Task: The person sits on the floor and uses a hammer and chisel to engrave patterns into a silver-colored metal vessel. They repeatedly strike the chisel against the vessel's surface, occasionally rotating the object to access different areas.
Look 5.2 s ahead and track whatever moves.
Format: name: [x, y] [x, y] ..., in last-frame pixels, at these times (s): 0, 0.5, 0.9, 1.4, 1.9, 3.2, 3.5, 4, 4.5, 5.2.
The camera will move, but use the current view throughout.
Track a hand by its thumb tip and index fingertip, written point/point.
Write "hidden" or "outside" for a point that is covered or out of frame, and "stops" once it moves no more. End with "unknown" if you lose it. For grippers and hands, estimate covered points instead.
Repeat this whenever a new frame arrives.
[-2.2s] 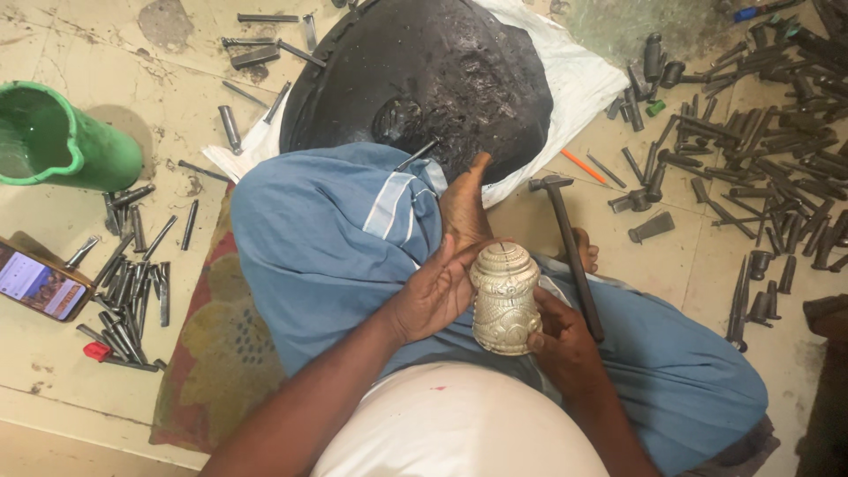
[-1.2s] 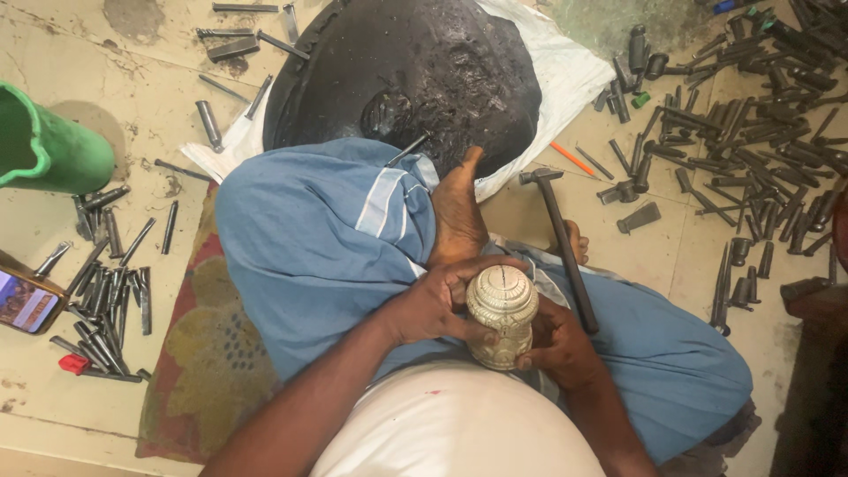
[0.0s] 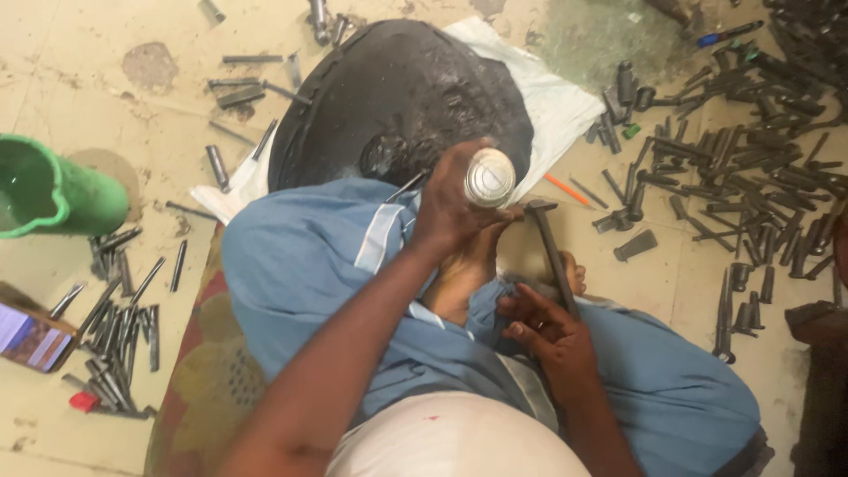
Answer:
thin steel chisel: [405, 187] [405, 187] [398, 173] [388, 154] [376, 132] [138, 275] [134, 270] hidden hidden hidden
left hand: [520, 214]/[487, 143] [502, 223]/[487, 151] [441, 213]/[428, 143] [405, 208]/[404, 180] [382, 157]/[372, 120] [185, 280]/[174, 278] [202, 273]/[179, 276] [223, 227]/[212, 215] [254, 220]/[236, 214] [439, 225]/[441, 219]
right hand: [514, 330]/[518, 289] [519, 317]/[518, 285] [526, 320]/[523, 290] [529, 302]/[520, 278] [555, 281]/[547, 260] [573, 295]/[567, 277] [557, 299]/[550, 278] [526, 322]/[520, 294] [638, 308]/[646, 285] [589, 319]/[597, 292]

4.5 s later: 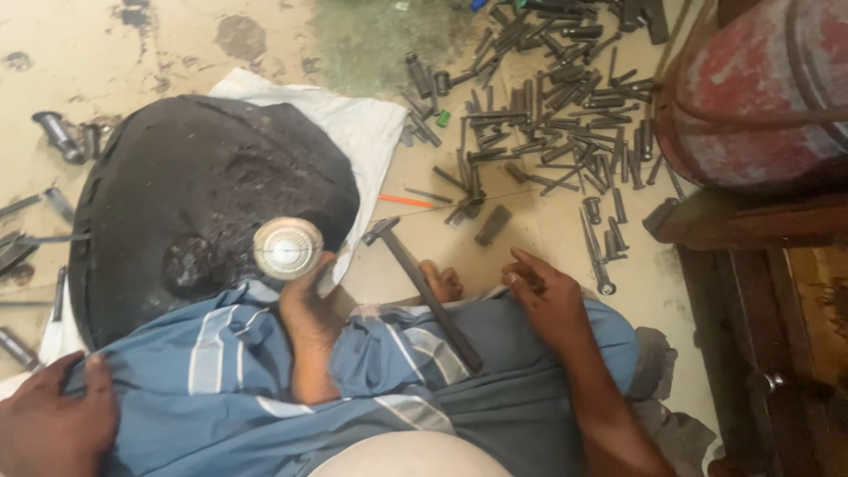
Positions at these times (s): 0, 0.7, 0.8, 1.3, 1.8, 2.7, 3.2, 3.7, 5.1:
left hand: [98, 368]/[76, 369] [300, 281]/[302, 273] [304, 278]/[305, 270] [305, 275]/[306, 268] [307, 272]/[307, 265] [312, 270]/[314, 262] [311, 273]/[311, 266] [135, 325]/[123, 321] [79, 362]/[65, 363]
right hand: [510, 279]/[511, 252] [478, 305]/[477, 274] [478, 305]/[477, 274] [478, 303]/[477, 273] [478, 302]/[478, 271] [481, 300]/[479, 270] [481, 299]/[479, 271] [503, 262]/[510, 242] [497, 267]/[508, 253]

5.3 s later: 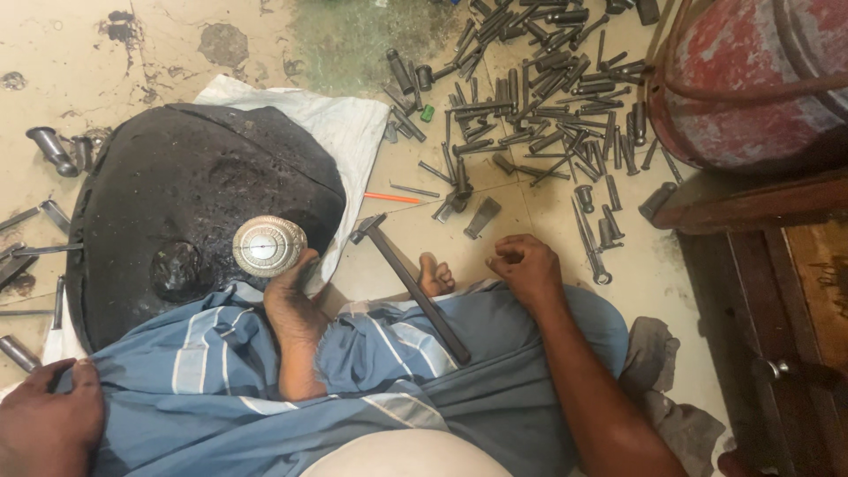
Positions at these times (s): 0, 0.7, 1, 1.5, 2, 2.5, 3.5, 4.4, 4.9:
orange pencil: [394, 199] [382, 191] [453, 134] [501, 117] [501, 117] [531, 156] [554, 166] [554, 183] [554, 183]
bunch of steel punches and chisels: [488, 158] [476, 161] [507, 139] [488, 91] [541, 112] [572, 137] [573, 157] stops
small green cap: [427, 113] [427, 113] [427, 113] [475, 95] [518, 80] [579, 139] stops
left hand: [83, 369]/[69, 372] [96, 367]/[76, 374] [95, 382]/[75, 386] [316, 287]/[314, 279] [316, 297]/[308, 288] [321, 277]/[312, 268] [301, 281]/[300, 272] [295, 274]/[293, 264] [296, 270]/[299, 260]
right hand: [491, 261]/[500, 251] [407, 214]/[384, 194] [470, 174]/[459, 150] [423, 103]/[425, 69] [470, 101]/[476, 79] [498, 136]/[505, 119] [536, 205]/[516, 183] [590, 308]/[599, 287] [587, 322]/[606, 291]

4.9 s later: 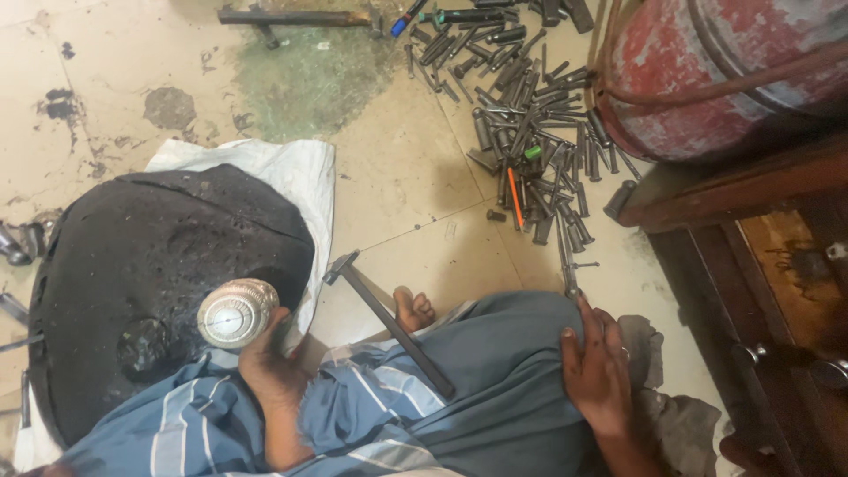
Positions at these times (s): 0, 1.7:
left hand: [271, 322]/[273, 310] [177, 396]/[171, 405]
right hand: [568, 331]/[582, 297] [532, 347]/[540, 321]

